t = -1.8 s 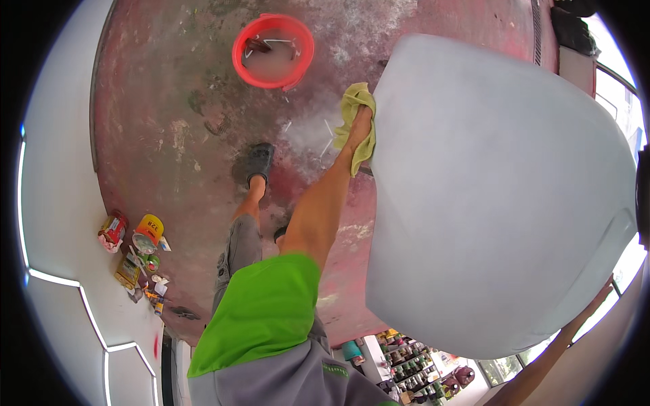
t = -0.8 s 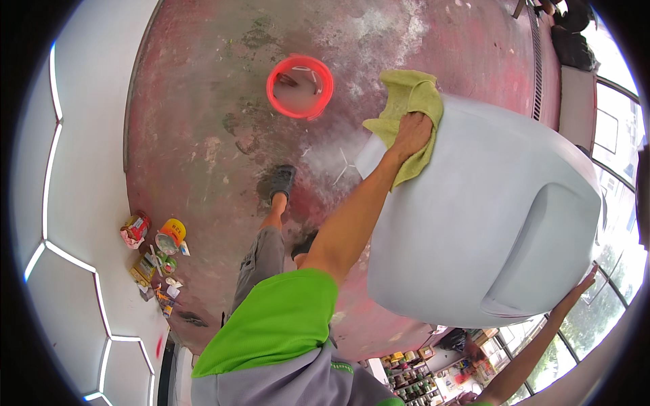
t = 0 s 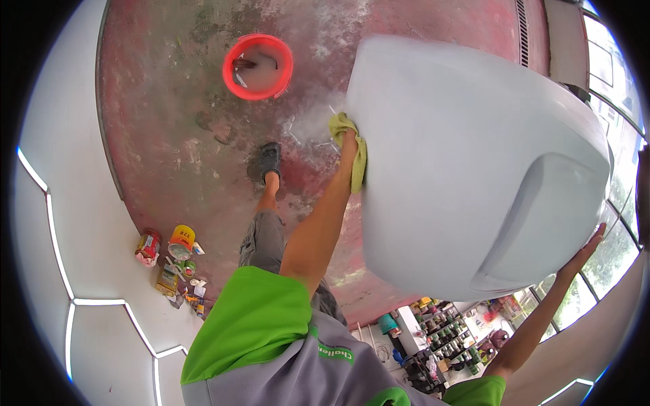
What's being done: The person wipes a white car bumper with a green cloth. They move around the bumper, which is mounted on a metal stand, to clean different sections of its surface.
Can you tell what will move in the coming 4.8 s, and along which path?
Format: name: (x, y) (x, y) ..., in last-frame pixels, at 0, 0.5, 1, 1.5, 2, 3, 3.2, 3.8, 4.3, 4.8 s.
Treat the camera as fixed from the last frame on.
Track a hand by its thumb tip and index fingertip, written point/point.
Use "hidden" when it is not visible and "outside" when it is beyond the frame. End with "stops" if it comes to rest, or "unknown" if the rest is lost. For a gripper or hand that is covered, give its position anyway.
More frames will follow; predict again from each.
green cloth: (350, 145) (355, 222) (380, 292) (459, 308) (485, 237) (487, 203) (495, 180) (487, 183) (475, 261) (482, 239)
left hand: (350, 124)/(361, 122) (354, 207)/(367, 202) (391, 282)/(395, 279) (420, 314)/(421, 295) (417, 232)/(423, 198) (367, 229)/(373, 207) (344, 229)/(348, 208) (382, 240)/(384, 203) (518, 253)/(530, 212) (472, 269)/(461, 240)
right hand: (601, 237)/(601, 222) (598, 243)/(606, 238) (445, 309)/(451, 282) (470, 310)/(469, 299) (441, 263)/(472, 234) (438, 216)/(504, 192) (460, 185)/(519, 152) (497, 179)/(516, 139) (440, 306)/(489, 278) (412, 299)/(496, 274)

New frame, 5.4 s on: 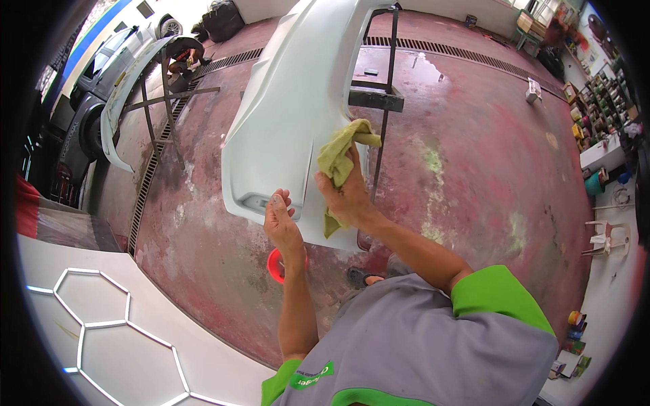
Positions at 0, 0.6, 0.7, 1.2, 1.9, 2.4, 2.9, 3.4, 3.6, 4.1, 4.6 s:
green cloth: (341, 155) (304, 83) (310, 56) (323, 17) (269, 97) (329, 1) outside (315, 25) (303, 58) (338, 24) (366, 55)
left hand: (276, 197)/(281, 189) (290, 205)/(281, 199) (284, 209)/(277, 206) (285, 213)/(279, 215) (286, 197)/(277, 199) (292, 184)/(284, 201) (296, 177)/(287, 198) (298, 160)/(289, 184) (293, 156)/(285, 180) (354, 164)/(348, 171) (340, 222)/(330, 214)
right hand: (321, 175)/(329, 151) (284, 81)/(293, 60) (291, 51)/(299, 36) (306, 17)/(305, 9) (256, 94)/(248, 88) outside outside (313, 30)/(302, 22) (304, 70)/(289, 59) (345, 10)/(342, 5) (361, 20)/(350, 30)

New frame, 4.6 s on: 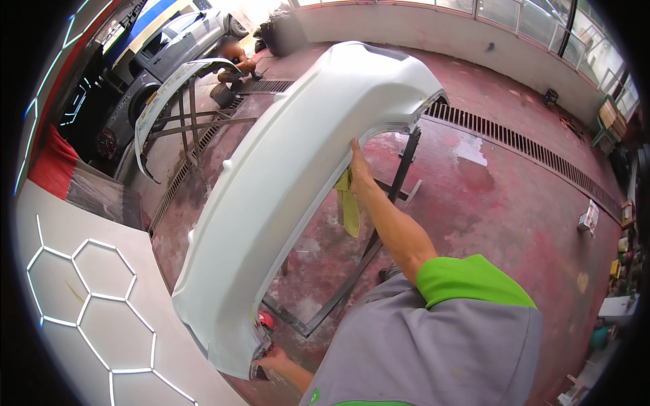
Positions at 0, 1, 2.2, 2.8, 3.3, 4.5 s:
green cloth: (348, 201) (393, 176) (414, 294) (517, 258) (570, 216) (551, 53)
left hand: (246, 363)/(254, 345) (266, 361)/(271, 349) (415, 308)/(400, 286) (527, 258)/(524, 250) (574, 188)/(574, 194) (558, 42)/(556, 47)
right hand: (360, 141)/(347, 149) (400, 138)/(405, 135) (423, 275)/(426, 267) (529, 232)/(517, 233) (576, 207)/(573, 202) (553, 70)/(542, 70)

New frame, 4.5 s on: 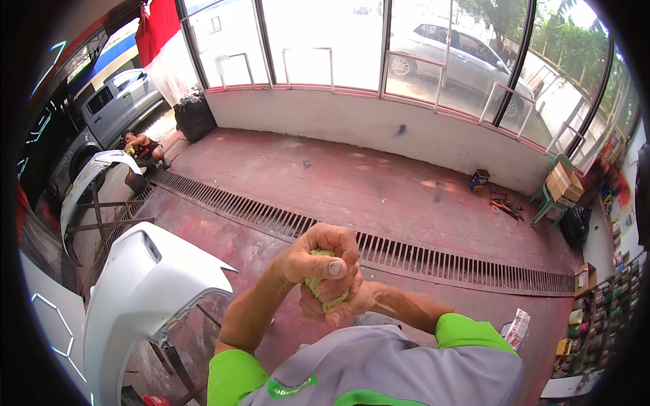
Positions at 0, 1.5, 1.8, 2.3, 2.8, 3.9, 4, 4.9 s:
green cloth: (327, 282) (332, 204) (309, 245) (307, 294) (256, 361) (156, 245) stops
left hand: (339, 267)/(344, 269) (306, 194)/(309, 202) (289, 226)/(294, 241) (302, 340)/(293, 339) (231, 370)/(244, 351) (167, 335)/(181, 328) (168, 336)/(181, 328) (168, 333)/(179, 322)
right hand: (322, 318)/(308, 307) (328, 213)/(326, 198) (307, 222)/(305, 229) (306, 209)/(305, 220) (253, 333)/(253, 348) (140, 242)/(149, 244) (141, 248)/(151, 242) (142, 242)/(151, 236)

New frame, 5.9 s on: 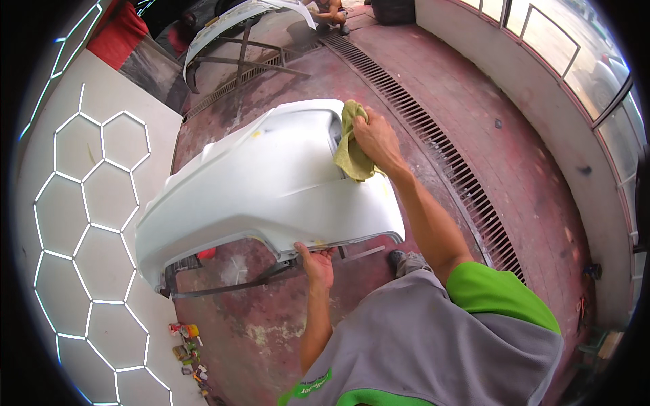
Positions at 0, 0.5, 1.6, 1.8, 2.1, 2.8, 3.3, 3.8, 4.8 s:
green cloth: (352, 144) (348, 136) (282, 121) (306, 111) (340, 132) (367, 153) (386, 181) (394, 185) (393, 186)
left hand: (294, 245)/(311, 232) (293, 245)/(311, 232) (289, 248)/(306, 236) (288, 250)/(306, 239) (289, 251)/(307, 241) (291, 266)/(303, 257) (283, 259)/(279, 265) (330, 140)/(307, 122) (331, 142)/(310, 130)
right hand: (354, 122)/(354, 125) (338, 133)/(344, 113) (258, 146)/(251, 128) (281, 121)/(285, 102) (334, 98)/(333, 106) (357, 131)/(353, 142) (380, 163)/(372, 170) (388, 171)/(379, 177) (387, 171)/(379, 176)

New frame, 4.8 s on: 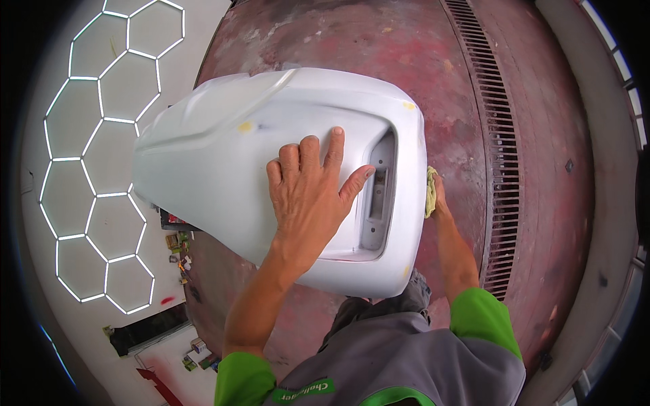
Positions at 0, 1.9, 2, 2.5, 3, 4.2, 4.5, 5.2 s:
green cloth: (431, 192) (333, 250) (333, 250) (331, 249) (294, 195) (424, 178) (426, 196) (417, 259)
left hand: (363, 173)/(337, 139) (358, 148)/(369, 118) (357, 148)/(368, 118) (337, 148)/(346, 116) (212, 253)/(200, 230) (279, 287)/(264, 282) (275, 287)/(263, 283) (289, 296)/(284, 282)
right hand: (433, 172)/(420, 170) (345, 288)/(346, 275) (344, 288)/(347, 276) (350, 281)/(349, 270) (249, 204)/(242, 163) (417, 162)/(415, 158) (421, 180)/(418, 172) (398, 269)/(417, 244)

